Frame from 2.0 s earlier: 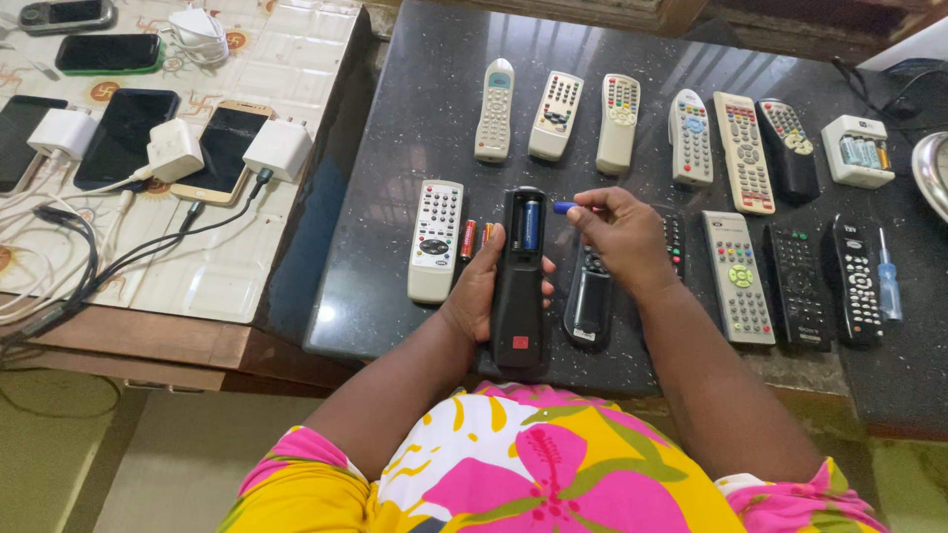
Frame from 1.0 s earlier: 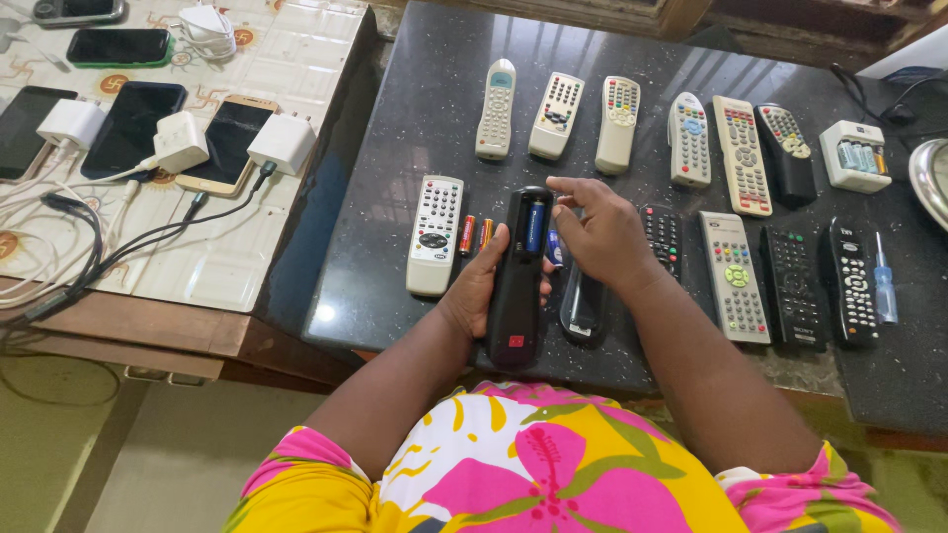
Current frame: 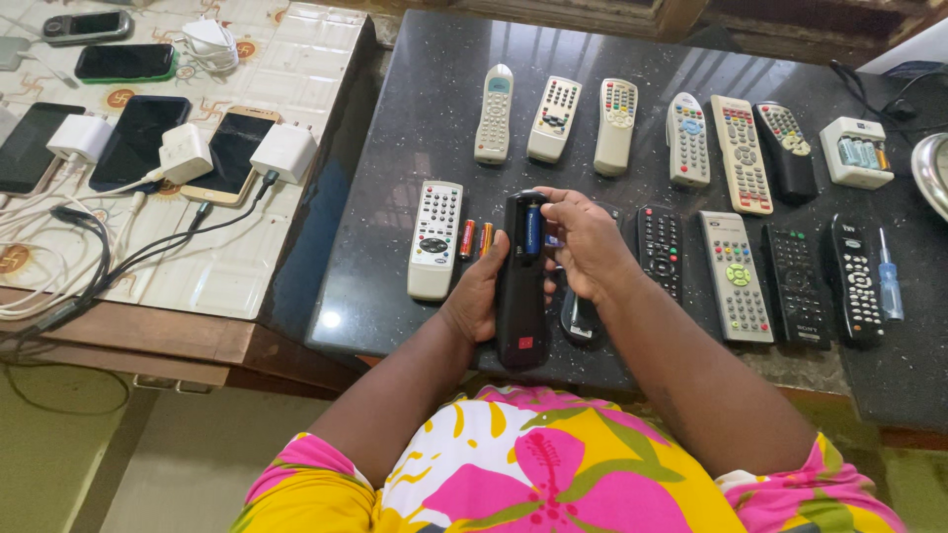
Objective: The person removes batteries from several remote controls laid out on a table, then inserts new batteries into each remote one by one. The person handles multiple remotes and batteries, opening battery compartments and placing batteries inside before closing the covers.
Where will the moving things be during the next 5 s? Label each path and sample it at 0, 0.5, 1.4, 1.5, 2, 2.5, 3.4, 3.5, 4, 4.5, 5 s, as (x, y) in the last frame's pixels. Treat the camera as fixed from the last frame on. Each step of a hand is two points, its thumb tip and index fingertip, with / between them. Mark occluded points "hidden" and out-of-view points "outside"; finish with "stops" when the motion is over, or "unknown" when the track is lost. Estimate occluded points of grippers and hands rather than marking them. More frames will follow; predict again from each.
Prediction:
blue battery: (532, 230) (532, 230) (532, 230) (532, 230) (523, 222) (524, 223) (527, 214) (526, 212) (528, 208) (572, 208) (568, 238)
right hand: (549, 207)/(535, 196) (542, 200)/(534, 211) (540, 229)/(539, 207) (542, 244)/(536, 233) (538, 253)/(538, 242) (537, 251)/(545, 239) (542, 233)/(530, 215) (543, 234)/(533, 217) (558, 220)/(537, 208) (587, 219)/(582, 200) (565, 254)/(567, 242)

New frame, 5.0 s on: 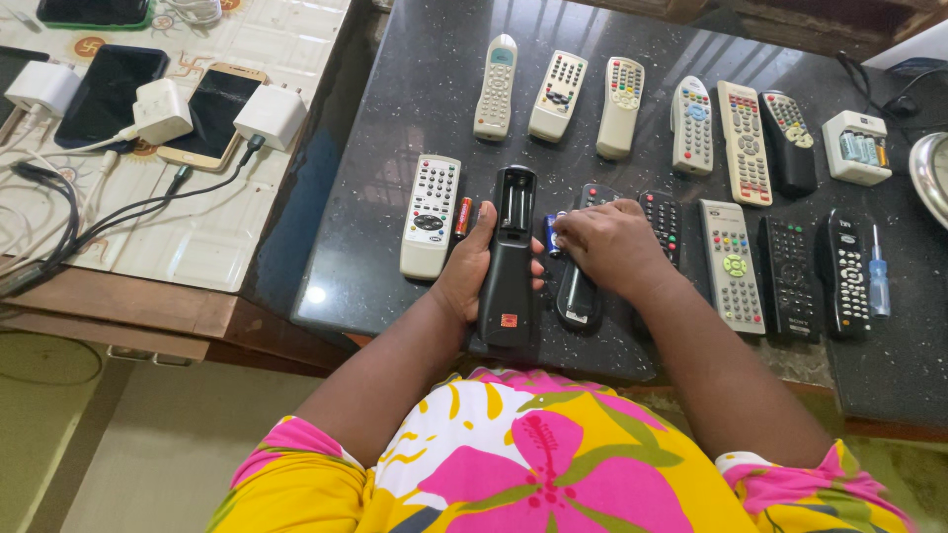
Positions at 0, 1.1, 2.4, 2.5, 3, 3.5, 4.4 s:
black remote with red sticker: (511, 258) (504, 255) (481, 174) (493, 178) (513, 211) (501, 216) (506, 221)
left hand: (481, 205)/(534, 247) (472, 205)/(526, 240) (419, 146)/(468, 157) (466, 172)/(483, 160) (489, 214)/(492, 176) (484, 251)/(492, 223) (520, 304)/(525, 256)
right hand: (559, 240)/(562, 227) (548, 257)/(534, 232) (477, 245)/(518, 182) (472, 247)/(515, 192) (480, 265)/(523, 222) (493, 255)/(520, 242) (565, 308)/(572, 243)

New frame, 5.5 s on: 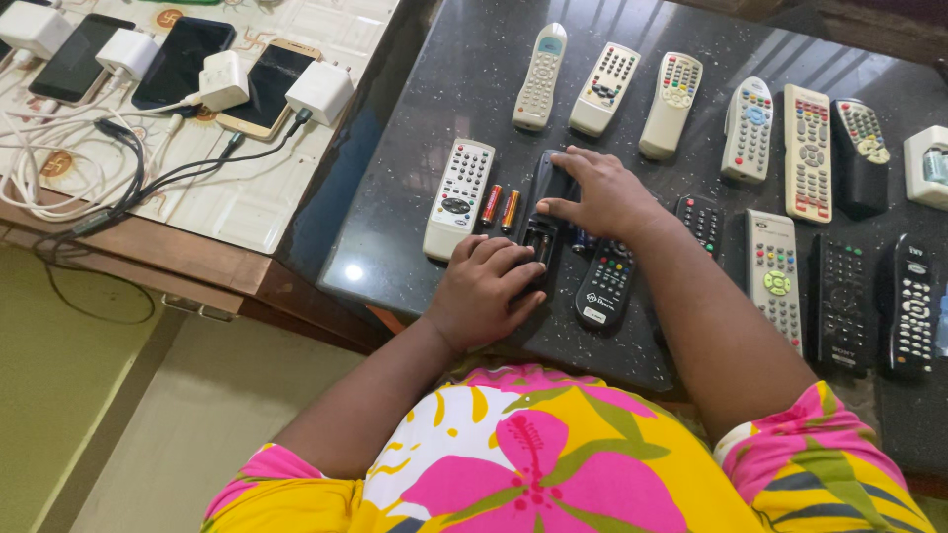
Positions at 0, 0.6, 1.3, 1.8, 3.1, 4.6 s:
long black remote: (610, 268) (610, 268) (610, 268) (610, 268) (640, 243) (714, 187)
left hand: (539, 296)/(537, 268) (538, 295)/(539, 264) (536, 295)/(536, 266) (550, 289)/(551, 254) (659, 304)/(639, 252) (669, 236)/(699, 200)
right hand: (542, 212)/(557, 154) (588, 249)/(588, 202) (584, 258)/(582, 204) (576, 246)/(580, 202) (666, 301)/(663, 267) (705, 253)/(711, 193)

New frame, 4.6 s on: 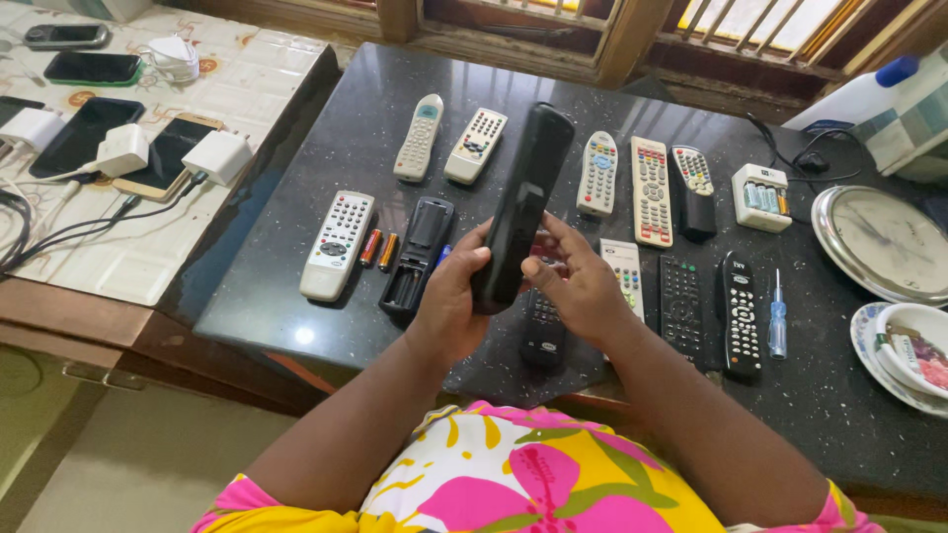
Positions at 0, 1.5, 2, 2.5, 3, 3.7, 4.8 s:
long black remote: (524, 207) (518, 239) (510, 240) (499, 242) (499, 241) (504, 237) (514, 238)
black battery cover: (505, 269) (507, 299) (505, 302) (557, 260) (553, 300) hidden hidden
left hand: (485, 251)/(514, 219) (487, 263)/(512, 272) (481, 259)/(508, 269) (470, 257)/(506, 275) (470, 258)/(502, 274) (472, 262)/(500, 277) (484, 259)/(508, 271)
right hand: (529, 266)/(536, 215) (514, 293)/(519, 272) (515, 298)/(522, 269) (578, 248)/(579, 237) (554, 282)/(553, 271) (512, 296)/(506, 280) (511, 294)/(506, 278)

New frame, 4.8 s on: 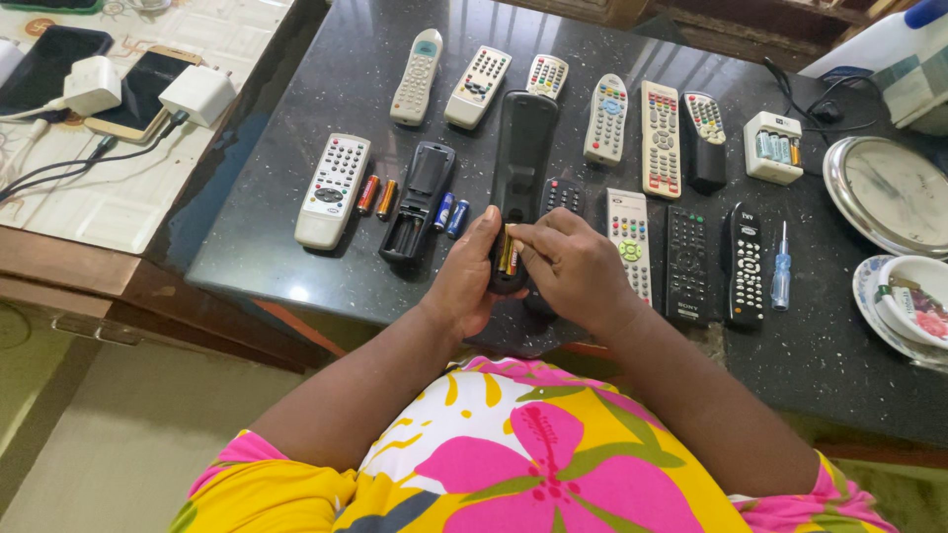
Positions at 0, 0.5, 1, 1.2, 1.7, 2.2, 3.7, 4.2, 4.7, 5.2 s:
gold battery: (504, 250) (512, 264) (506, 253) (506, 251) (558, 220) hidden hidden hidden hidden hidden
right hand: (519, 247)/(514, 231) (533, 237)/(526, 244) (514, 251)/(513, 217) (510, 255)/(511, 223) (578, 199)/(567, 188) (530, 241)/(524, 236) (519, 267)/(517, 254) (521, 278)/(524, 271) (511, 272)/(513, 255) (520, 242)/(514, 220)

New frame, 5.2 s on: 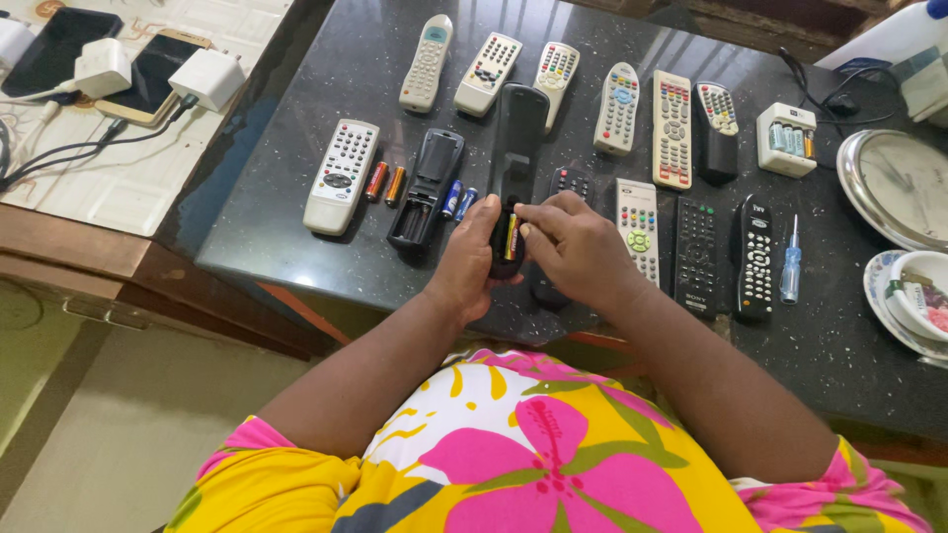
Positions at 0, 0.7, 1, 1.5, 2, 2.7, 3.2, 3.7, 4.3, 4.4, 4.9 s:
long black remote: (514, 179) (516, 183) (511, 177) (512, 184) (512, 189) (495, 183) (496, 181) (495, 207) (493, 201) stops
gold battery: (511, 237) (512, 239) (509, 228) (511, 228) (509, 231) (506, 225) (498, 249) (521, 224) (533, 214) (529, 219) (512, 213)
left hand: (490, 200)/(510, 207) (490, 202)/(514, 210) (486, 197)/(507, 200) (489, 201)/(507, 206) (491, 204)/(509, 211) (478, 197)/(498, 208) (473, 198)/(491, 197) (504, 242)/(501, 219) (488, 244)/(474, 217) (491, 245)/(474, 220) (499, 270)/(476, 225)
right hand: (526, 232)/(520, 210) (519, 237)/(525, 227) (514, 254)/(510, 228) (518, 274)/(510, 247) (521, 265)/(508, 242) (521, 264)/(519, 242) (510, 278)/(493, 247) (534, 234)/(528, 215) (537, 217)/(541, 209) (531, 221)/(539, 217) (513, 246)/(518, 233)

